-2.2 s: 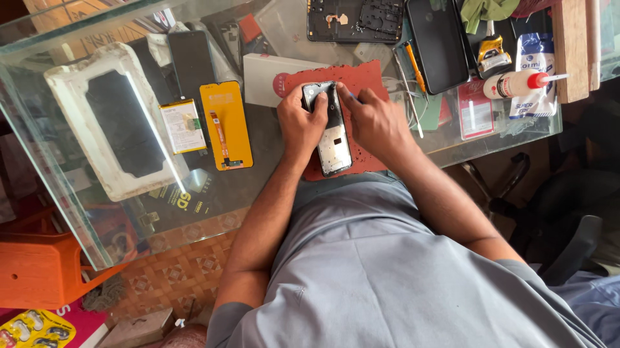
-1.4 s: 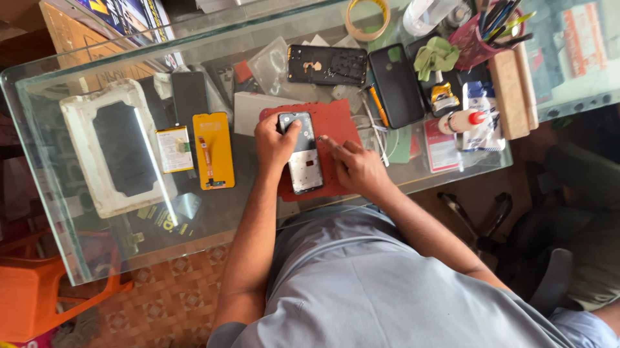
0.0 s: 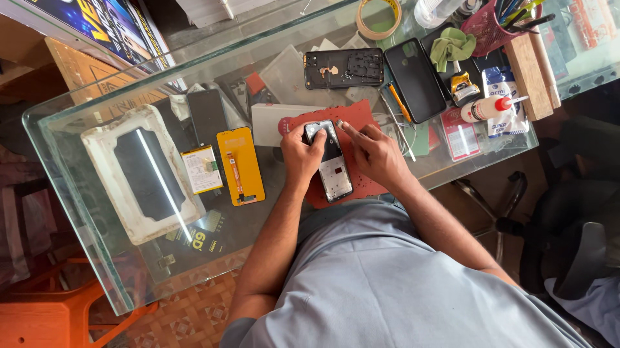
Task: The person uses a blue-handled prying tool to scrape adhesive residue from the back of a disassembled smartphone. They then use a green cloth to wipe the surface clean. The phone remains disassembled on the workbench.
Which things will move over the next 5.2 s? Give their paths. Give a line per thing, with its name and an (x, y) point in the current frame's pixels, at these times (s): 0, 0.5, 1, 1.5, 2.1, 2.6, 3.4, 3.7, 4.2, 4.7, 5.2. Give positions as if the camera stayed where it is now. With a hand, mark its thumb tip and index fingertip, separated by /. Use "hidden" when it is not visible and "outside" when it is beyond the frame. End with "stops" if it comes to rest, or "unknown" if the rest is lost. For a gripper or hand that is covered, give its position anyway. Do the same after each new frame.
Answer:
blue-handled prying tool: (356, 138) (347, 129) (345, 131) (354, 128) (349, 131) (351, 129) (350, 130) (345, 128) (350, 130) stops
right hand: (359, 145)/(342, 124) (345, 140)/(332, 114) (342, 141)/(329, 118) (345, 136)/(336, 113) (342, 137)/(330, 116) stops

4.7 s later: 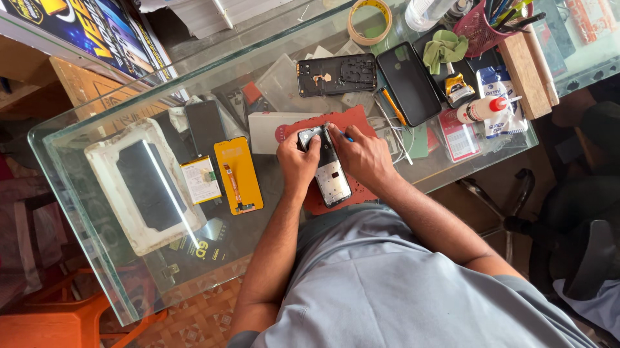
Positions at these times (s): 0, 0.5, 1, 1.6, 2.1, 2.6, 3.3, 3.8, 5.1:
disassembled smartphone frame: (325, 167) (326, 166) (325, 166) (325, 165) (322, 162) (311, 147) (318, 155) (325, 164) (320, 159)
blue-handled prying tool: (347, 137) (345, 137) (341, 138) (342, 136) (377, 195) (363, 170) (374, 159) (373, 151) (387, 177)
left hand: (315, 135)/(313, 131) (316, 135)/(314, 130) (314, 135)/(312, 130) (315, 134)/(312, 129) (312, 133)/(309, 129) (297, 133)/(291, 124) (302, 160)/(283, 153) (312, 169)/(301, 155) (308, 168)/(300, 164)
right hand: (337, 145)/(327, 124) (338, 146)/(325, 123) (338, 146)/(325, 123) (335, 143)/(322, 123) (377, 199)/(356, 188) (366, 178)/(355, 156) (369, 159)/(354, 138) (370, 152)/(356, 132) (384, 176)/(364, 163)

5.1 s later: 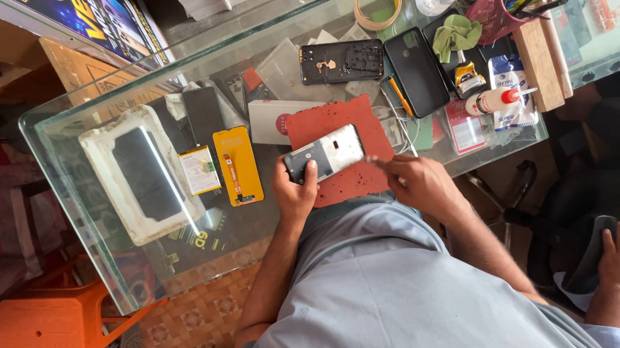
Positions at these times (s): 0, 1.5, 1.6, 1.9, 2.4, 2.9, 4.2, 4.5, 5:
disassembled smartphone frame: (325, 155) (329, 151) (329, 151) (328, 148) (324, 142) (321, 139) (337, 166) stops
blue-handled prying tool: (394, 174) (343, 129) (349, 128) (352, 127) (380, 187) (381, 186) (367, 130) stops
green cloth: (456, 36) (456, 36) (456, 36) (456, 36) hidden hidden (453, 55) (336, 130) (324, 142)
left hand: (312, 164)/(303, 159) (344, 168)/(322, 156) (344, 168)/(324, 155) (343, 168)/(320, 150) (340, 162)/(322, 155) (337, 159)/(319, 148) (326, 154)/(320, 139) stops
right hand: (391, 174)/(370, 160) (342, 135)/(326, 113) (344, 133)/(333, 109) (344, 137)/(336, 112) (377, 195)/(361, 171) (376, 189)/(363, 163) (445, 51)/(458, 46) (334, 138)/(331, 128) (338, 159)/(322, 148)

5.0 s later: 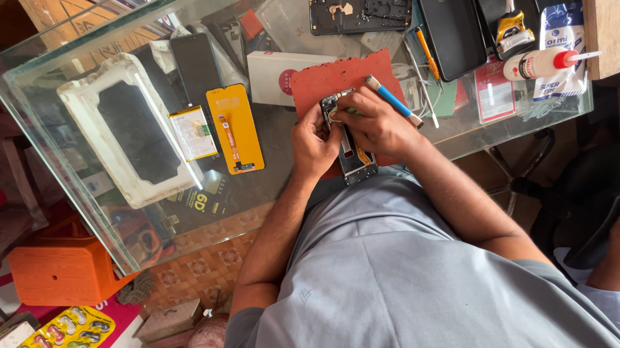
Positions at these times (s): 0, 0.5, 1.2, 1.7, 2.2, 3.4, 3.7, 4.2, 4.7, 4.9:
disassembled smartphone frame: (349, 139) (350, 138) (349, 138) (348, 137) (349, 138) (339, 165) (344, 168) (347, 171) (347, 177) (349, 177)
green cloth: (341, 112) (337, 113) (345, 101) (350, 115) (354, 119) (396, 140) (376, 127) (368, 131) (375, 145) (374, 145)
left hand: (337, 121)/(336, 102) (337, 118)/(338, 103) (339, 117)/(336, 96) (339, 117)/(338, 98) (340, 117)/(337, 100) (322, 143)/(335, 109) (336, 151)/(343, 122) (338, 157)/(340, 119) (333, 168)/(344, 125) (342, 164)/(347, 125)
right hand: (352, 128)/(335, 115) (347, 132)/(331, 112) (344, 115)/(336, 99) (350, 122)/(339, 112) (355, 123)/(345, 112) (372, 132)/(382, 125) (367, 141)/(360, 125) (359, 131)/(357, 128) (361, 133)/(366, 132) (363, 132)/(362, 125)

